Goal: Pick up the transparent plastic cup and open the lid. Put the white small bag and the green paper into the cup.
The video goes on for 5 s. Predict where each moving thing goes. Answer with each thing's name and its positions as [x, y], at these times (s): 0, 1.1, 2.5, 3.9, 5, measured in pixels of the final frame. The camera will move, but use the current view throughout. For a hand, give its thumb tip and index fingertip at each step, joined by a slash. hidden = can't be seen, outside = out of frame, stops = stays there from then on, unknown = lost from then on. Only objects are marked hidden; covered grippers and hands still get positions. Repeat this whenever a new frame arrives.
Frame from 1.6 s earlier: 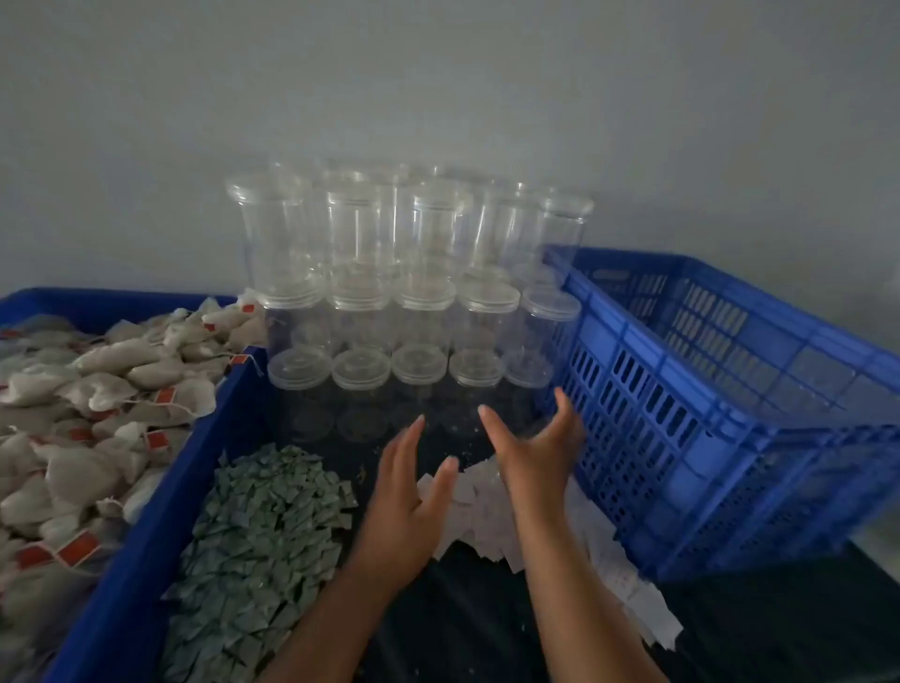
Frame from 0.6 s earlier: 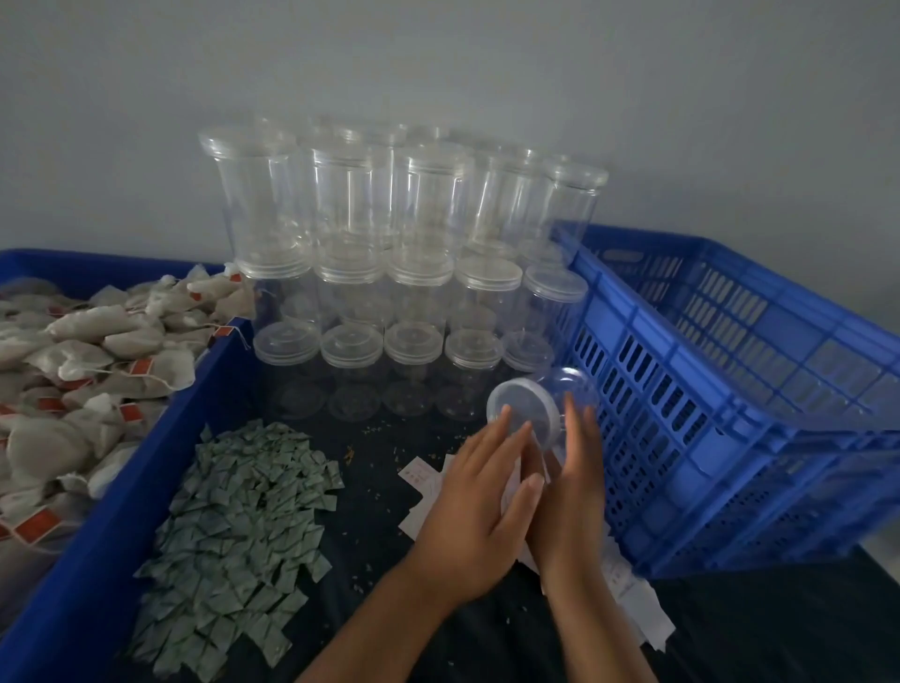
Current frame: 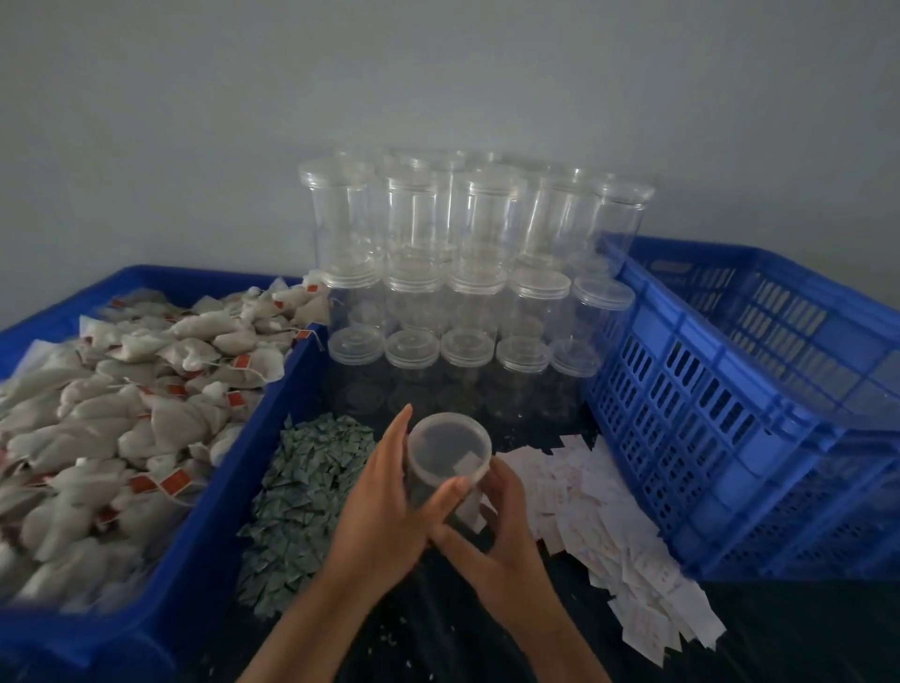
clear plastic jar: [447, 476] [445, 488] [509, 468] [452, 500] [450, 498]
clear round plastic lid: [449, 448] hidden [427, 488] [415, 491] [415, 491]
bunch of white tea bags: hidden hidden hidden [186, 410] [320, 416]
left hand: [471, 492]/[414, 399] [467, 471]/[433, 445] [440, 510]/[451, 497] [186, 390]/[181, 404] [344, 357]/[336, 379]
right hand: [430, 523]/[471, 456] [384, 533]/[417, 478] [454, 497]/[533, 433] [406, 554]/[462, 466] [405, 550]/[462, 462]

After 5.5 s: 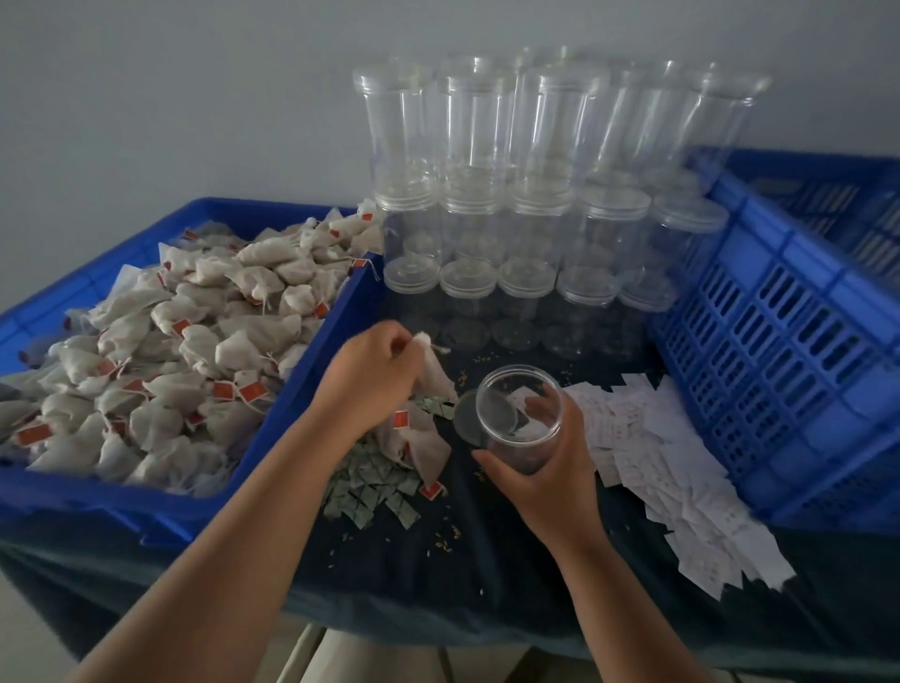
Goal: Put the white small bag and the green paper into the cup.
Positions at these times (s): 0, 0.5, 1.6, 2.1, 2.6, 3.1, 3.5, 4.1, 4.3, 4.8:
bunch of white tea bags: [419, 415] [518, 421] [519, 429] [518, 426] [524, 426] [519, 431] [516, 435] [518, 428] [522, 415] [523, 428]
left hand: [419, 338]/[421, 355] [512, 393]/[517, 380] [530, 380]/[531, 363] [412, 391]/[407, 384] [545, 389]/[537, 384] [442, 382]/[443, 369] [422, 410]/[406, 401] [534, 402]/[523, 384] [540, 429]/[508, 461] [423, 436]/[411, 419]
right hand: [474, 459]/[535, 386] [473, 454]/[530, 387] [469, 460]/[531, 388] [470, 460]/[533, 386] [471, 458]/[530, 388] [475, 459]/[533, 388] [471, 459]/[531, 387] [470, 457]/[525, 387] [475, 449]/[518, 393] [478, 457]/[537, 386]

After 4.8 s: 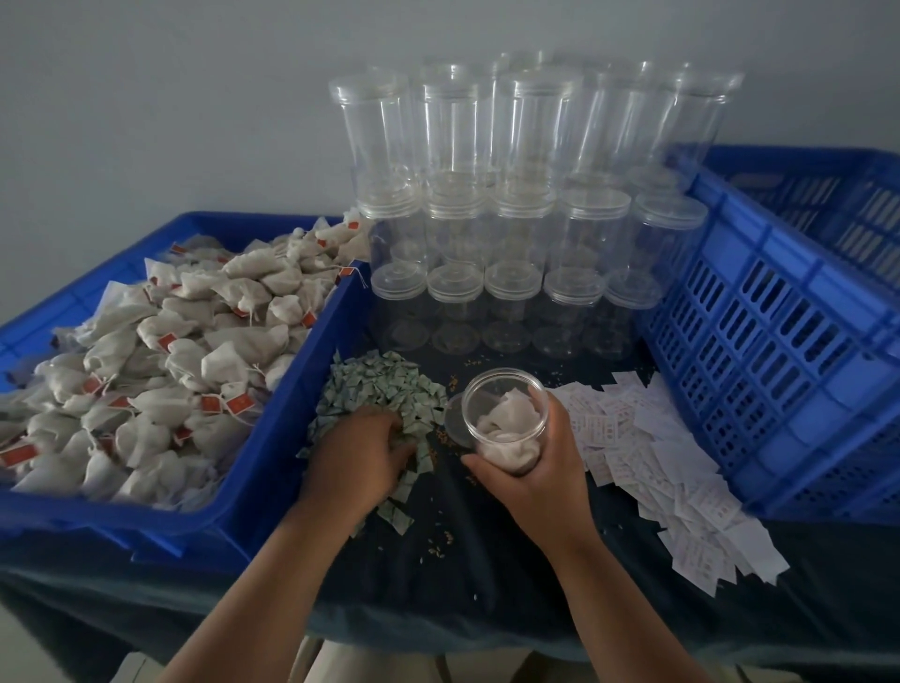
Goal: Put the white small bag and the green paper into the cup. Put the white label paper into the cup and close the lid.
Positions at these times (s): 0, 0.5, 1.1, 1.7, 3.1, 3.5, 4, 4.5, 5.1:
clear plastic jar: [506, 421] [502, 421] [499, 428] [621, 423] [572, 433] [575, 433] [574, 431] [571, 433] [559, 446]
clear round plastic lid: [465, 418] [465, 418] [465, 418] [465, 418] [465, 418] [465, 418] [469, 418] [459, 434] [517, 377]
bunch of white tea bags: [509, 430] [505, 429] [503, 435] [614, 438] [577, 451] [579, 450] [578, 450] [575, 452] [567, 468]
small green paper packet: hidden [373, 401] [448, 394] hidden hidden hidden hidden hidden hidden
white printed label paper: hidden hidden hidden [535, 429] [547, 423] [552, 422] [552, 420] [550, 420] [535, 432]
left hand: [412, 441]/[401, 425] [390, 389]/[394, 388] [482, 399]/[457, 381] [544, 439]/[522, 428] [483, 376]/[469, 371] [511, 432]/[475, 371] [463, 384]/[458, 360] [464, 413]/[452, 367] [549, 367]/[541, 328]
right hand: [465, 460]/[522, 387] [460, 464]/[516, 388] [460, 466]/[514, 389] [561, 438]/[646, 401] [525, 466]/[590, 402] [529, 464]/[594, 398] [529, 465]/[592, 399] [526, 467]/[591, 401] [520, 481]/[576, 408]

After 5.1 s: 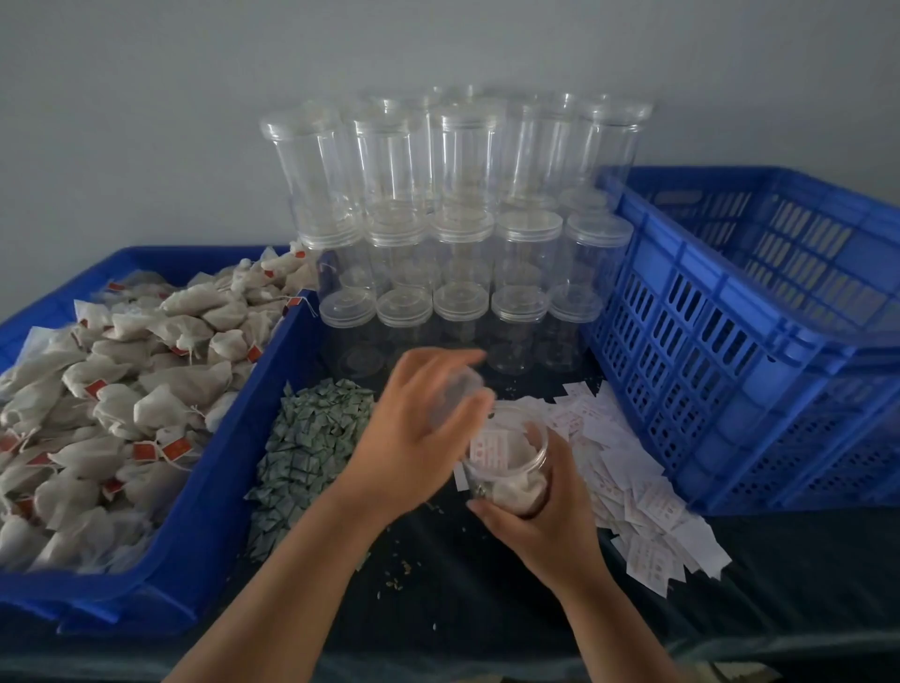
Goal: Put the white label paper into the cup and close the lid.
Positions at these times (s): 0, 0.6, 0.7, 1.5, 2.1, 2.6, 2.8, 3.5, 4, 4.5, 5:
clear plastic jar: [508, 463] [523, 468] [522, 472] [533, 481] [517, 508] [501, 486] [504, 556] [494, 510] [495, 518] [503, 528] [499, 522]
clear round plastic lid: [456, 400] [522, 438] [520, 435] [533, 444] [522, 460] [479, 437] [497, 488] [481, 443] [501, 451] [500, 461] [493, 467]
bunch of white tea bags: [516, 484] hidden hidden hidden [503, 551] [502, 583] [501, 598] [495, 527] [496, 548] [508, 547] [504, 545]
white printed label paper: [491, 449] hidden hidden hidden hidden hidden hidden hidden [487, 469] [491, 470] [483, 492]
left hand: [487, 388]/[480, 349] [572, 468]/[546, 395] [568, 468]/[545, 398] [569, 446]/[547, 414] [569, 483]/[558, 445] [533, 432]/[509, 409] [551, 508]/[564, 464] [530, 465]/[528, 385] [517, 491]/[512, 390] [563, 500]/[514, 400] [523, 498]/[500, 407]
right hand: [471, 502]/[523, 424] [469, 504]/[507, 422] [476, 505]/[507, 425] [475, 492]/[494, 450] [483, 504]/[498, 442] [452, 524]/[484, 437] [483, 546]/[466, 482] [448, 525]/[474, 457] [466, 524]/[483, 463] [462, 536]/[489, 471] [465, 534]/[495, 463]

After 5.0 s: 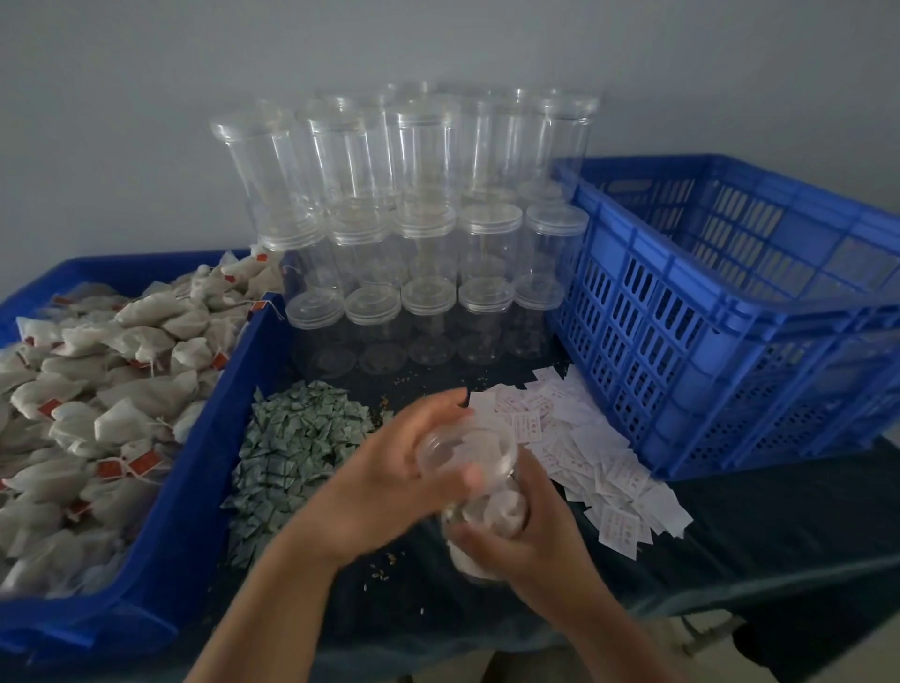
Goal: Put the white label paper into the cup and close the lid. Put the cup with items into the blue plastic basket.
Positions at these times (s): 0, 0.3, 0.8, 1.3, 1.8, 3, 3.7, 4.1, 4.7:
clear plastic jar: [480, 507] [485, 556] [469, 560] [583, 402] [820, 127] hidden hidden hidden hidden
clear round plastic lid: [467, 451] [478, 478] [479, 481] [586, 326] [852, 55] hidden hidden hidden hidden
bunch of white tea bags: [485, 528] [486, 592] [462, 596] [578, 443] [809, 147] hidden hidden hidden hidden
clear plastic jar: [425, 159] [425, 159] [425, 159] [425, 159] [425, 159] [425, 159] [425, 159] [425, 159] [462, 137]
clear round plastic lid: [423, 110] [423, 110] [423, 110] [423, 110] [423, 110] [423, 110] [423, 110] [423, 110] [452, 72]
left hand: [499, 480]/[473, 397] [516, 532]/[514, 439] [522, 508]/[495, 401] [594, 321]/[580, 281] [782, 192]/[772, 184] [751, 276]/[724, 303] [411, 419]/[402, 448] [393, 440]/[376, 480] [375, 429]/[375, 469]
right hand: [447, 521]/[473, 452] [468, 545]/[445, 489] [453, 543]/[443, 480] [551, 425]/[586, 293] [787, 140]/[866, 29] [711, 255]/[711, 257] [453, 410]/[470, 430] [391, 150]/[475, 104] [398, 116]/[496, 83]

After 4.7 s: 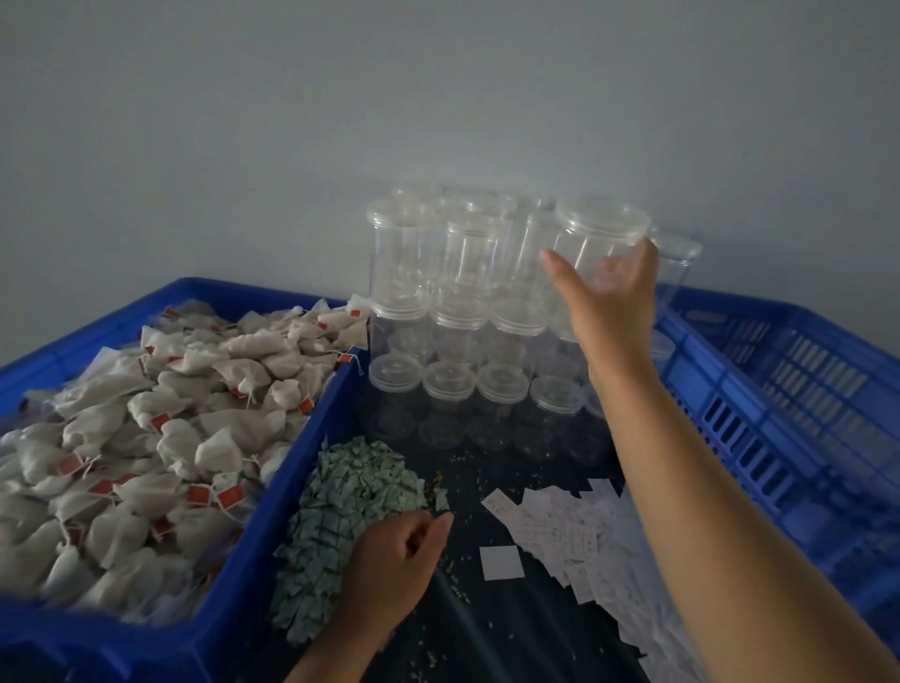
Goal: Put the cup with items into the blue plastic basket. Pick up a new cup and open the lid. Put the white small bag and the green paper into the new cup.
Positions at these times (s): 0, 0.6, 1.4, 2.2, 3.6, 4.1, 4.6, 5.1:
clear plastic jar: [591, 268] [508, 574] [504, 559] [511, 577] [481, 582] [478, 581] [499, 575] [510, 572]
clear round plastic lid: [602, 220] [509, 545] [444, 521] [449, 558] stops
bunch of white tea bags: hidden hidden hidden hidden [404, 435] [471, 559] [505, 604] [511, 600]
white tea bag with red tag: hidden hidden hidden hidden [363, 587] [363, 587] [363, 573] [363, 564]
left hand: [444, 514]/[429, 554] [549, 568]/[564, 496] [487, 516]/[467, 498] [381, 403]/[347, 461] [424, 415]/[422, 425] [516, 558]/[504, 503] [493, 497]/[525, 499] [374, 559]/[374, 551]
right hand: [546, 245]/[626, 226] [463, 594]/[493, 528] [466, 599]/[529, 524] [465, 625]/[519, 535] [442, 650]/[487, 546] [443, 635]/[487, 541] [457, 625]/[505, 533] [467, 615]/[517, 534]

